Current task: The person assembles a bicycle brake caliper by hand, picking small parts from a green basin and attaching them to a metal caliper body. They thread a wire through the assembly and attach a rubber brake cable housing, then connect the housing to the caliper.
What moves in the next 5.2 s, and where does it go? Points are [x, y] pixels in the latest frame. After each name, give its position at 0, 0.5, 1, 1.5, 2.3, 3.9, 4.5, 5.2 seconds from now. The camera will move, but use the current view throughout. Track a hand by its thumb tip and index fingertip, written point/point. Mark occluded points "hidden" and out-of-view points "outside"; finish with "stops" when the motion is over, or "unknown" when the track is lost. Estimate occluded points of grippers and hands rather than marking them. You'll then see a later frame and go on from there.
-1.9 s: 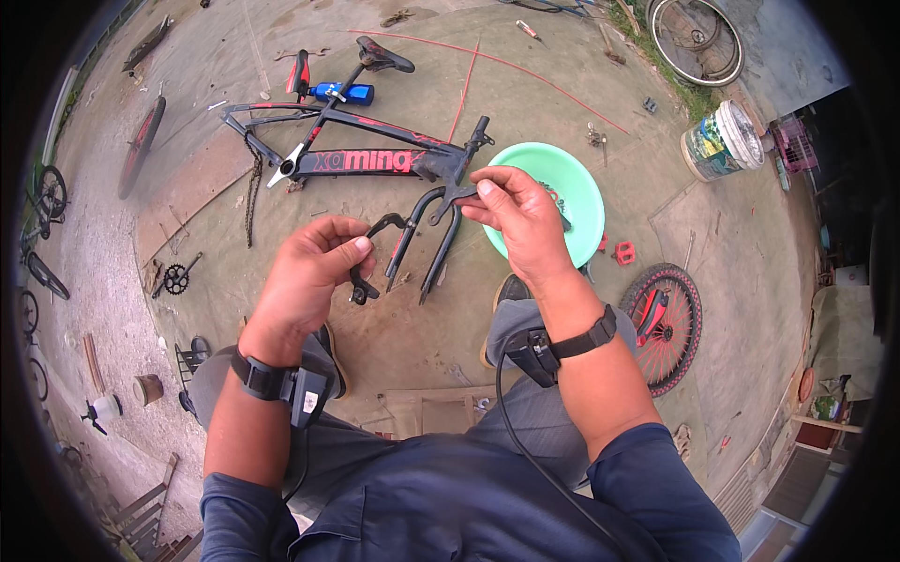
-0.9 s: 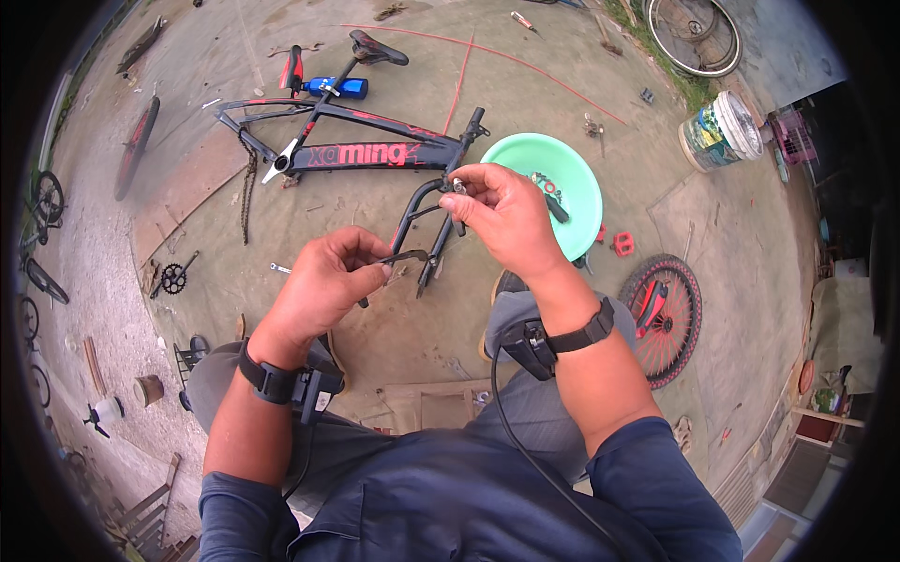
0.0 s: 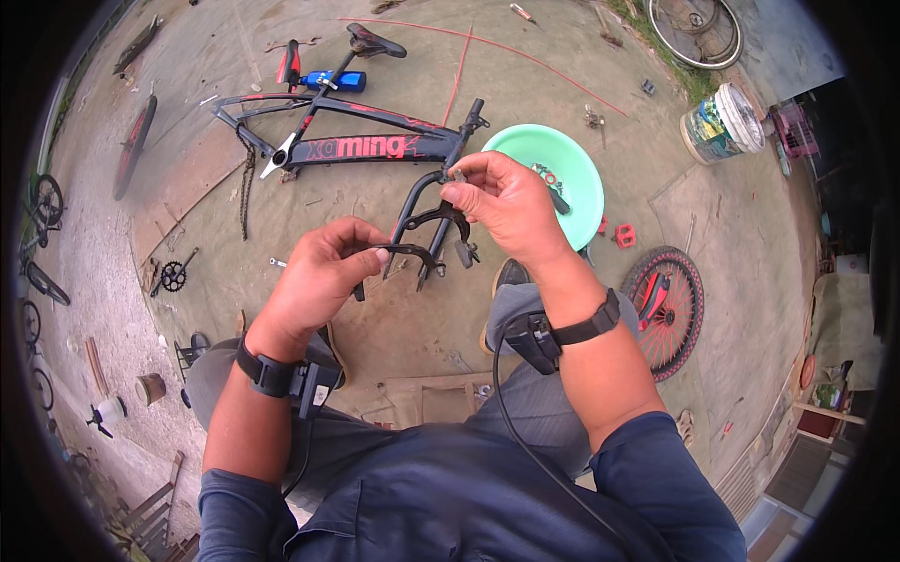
black C-shaped brake caliper arm: [397, 249] [398, 250] [400, 251] [398, 246] [398, 237] hidden [394, 233] [392, 222]
black Y-shaped brake caliper arm: [447, 214] [445, 222] [443, 224] [444, 225] [446, 229] [445, 232] [438, 235] [436, 237]
right hand: [444, 189]/[450, 174] [438, 204]/[440, 183] [435, 208]/[436, 184] [434, 207]/[437, 186] [434, 206]/[438, 189] [429, 209]/[434, 194] [433, 214]/[439, 198] [440, 193]/[441, 191]

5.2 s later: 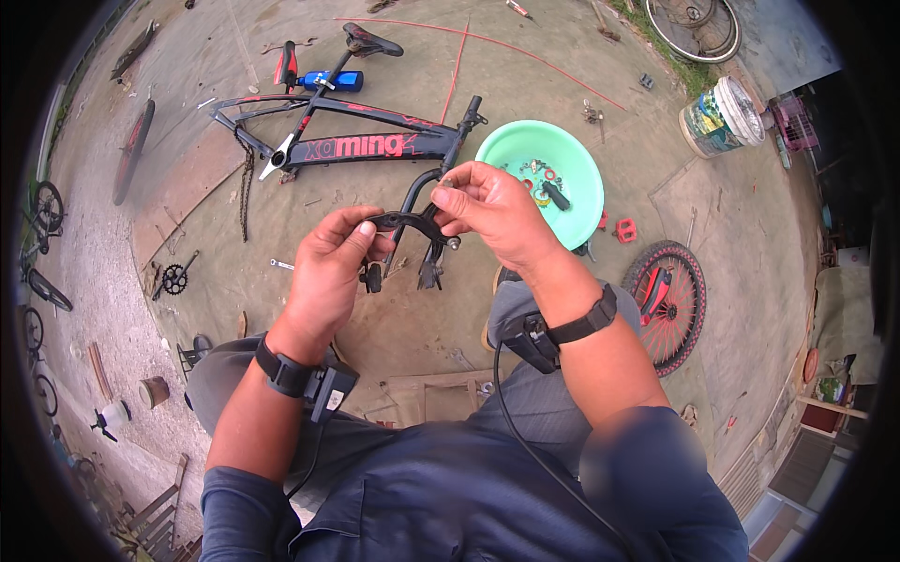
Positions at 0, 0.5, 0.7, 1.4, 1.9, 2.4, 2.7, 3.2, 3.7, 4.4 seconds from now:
black C-shaped brake caliper arm: [390, 221] [387, 220] [390, 225] [390, 224] [395, 233] [395, 234] [394, 233] [395, 235] [397, 245] [397, 245]
black Y-shaped brake caliper arm: [433, 235] [428, 245] [428, 251] [428, 248] [431, 262] [433, 263] [433, 263] [439, 265] [438, 271] [436, 271]
left hand: [370, 225]/[380, 211] [370, 221]/[378, 208] [377, 227]/[387, 215] [375, 226]/[385, 213] [387, 235]/[396, 222] [388, 238]/[399, 224] [388, 239]/[399, 224] [395, 242]/[404, 233] [402, 251]/[407, 247] [405, 253]/[407, 250]
right hand: [436, 190]/[438, 188] [420, 219]/[421, 203] [417, 236]/[414, 222] [443, 255]/[408, 224] [429, 246]/[416, 230] [428, 247]/[420, 231] [428, 248]/[420, 233] [430, 246]/[422, 233] [428, 256]/[420, 242] [427, 256]/[422, 246]

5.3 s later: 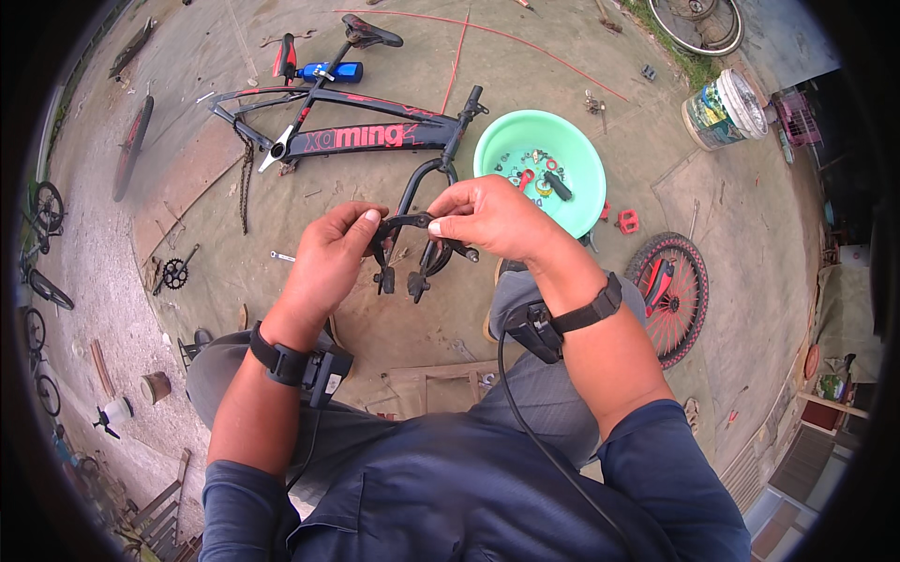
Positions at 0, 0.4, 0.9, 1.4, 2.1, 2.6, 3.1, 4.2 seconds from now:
black C-shaped brake caliper arm: [398, 222] [400, 217] [405, 226] [400, 228] [401, 246] [406, 267] [426, 214] [485, 185]
black Y-shaped brake caliper arm: [443, 250] [445, 248] [426, 237] [423, 237] [426, 228] [429, 209] [443, 220] [513, 203]
left hand: [375, 214]/[387, 216] [359, 208]/[372, 205] [395, 251]/[386, 218] [390, 246]/[387, 229] [378, 254]/[382, 236] [369, 267]/[378, 251] [362, 232]/[348, 207] [334, 275]/[332, 276]
right hand: [433, 231]/[426, 221] [436, 223]/[430, 218] [442, 227]/[435, 210] [441, 228]/[434, 212] [450, 236]/[436, 224] [454, 249]/[437, 243] [467, 216]/[463, 200] [526, 195]/[530, 183]

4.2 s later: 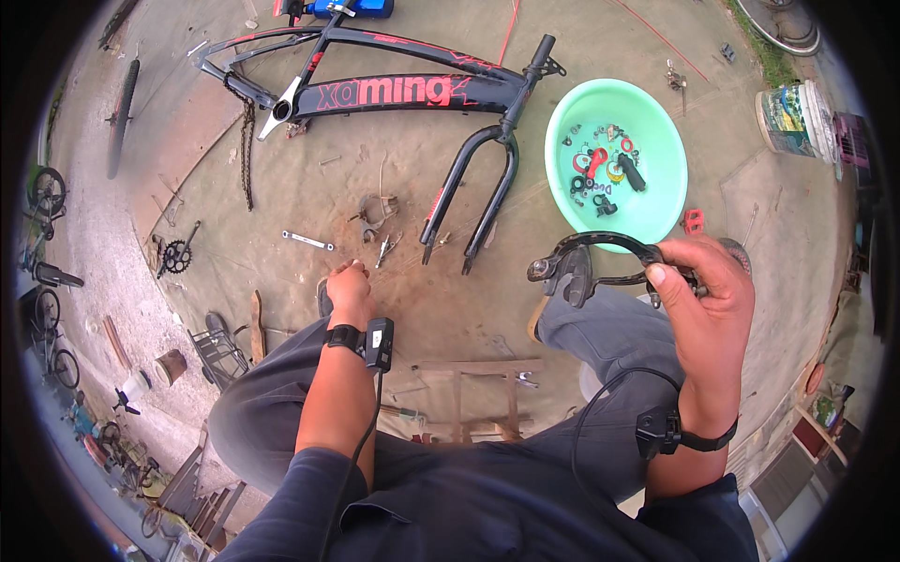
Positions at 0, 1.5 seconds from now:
black C-shaped brake caliper arm: [598, 237] [551, 176]
black Y-shaped brake caliper arm: [634, 278] [586, 178]
left hand: [359, 259]/[356, 257] [395, 262]/[382, 265]
right hand: [654, 273]/[662, 256] [617, 176]/[622, 156]

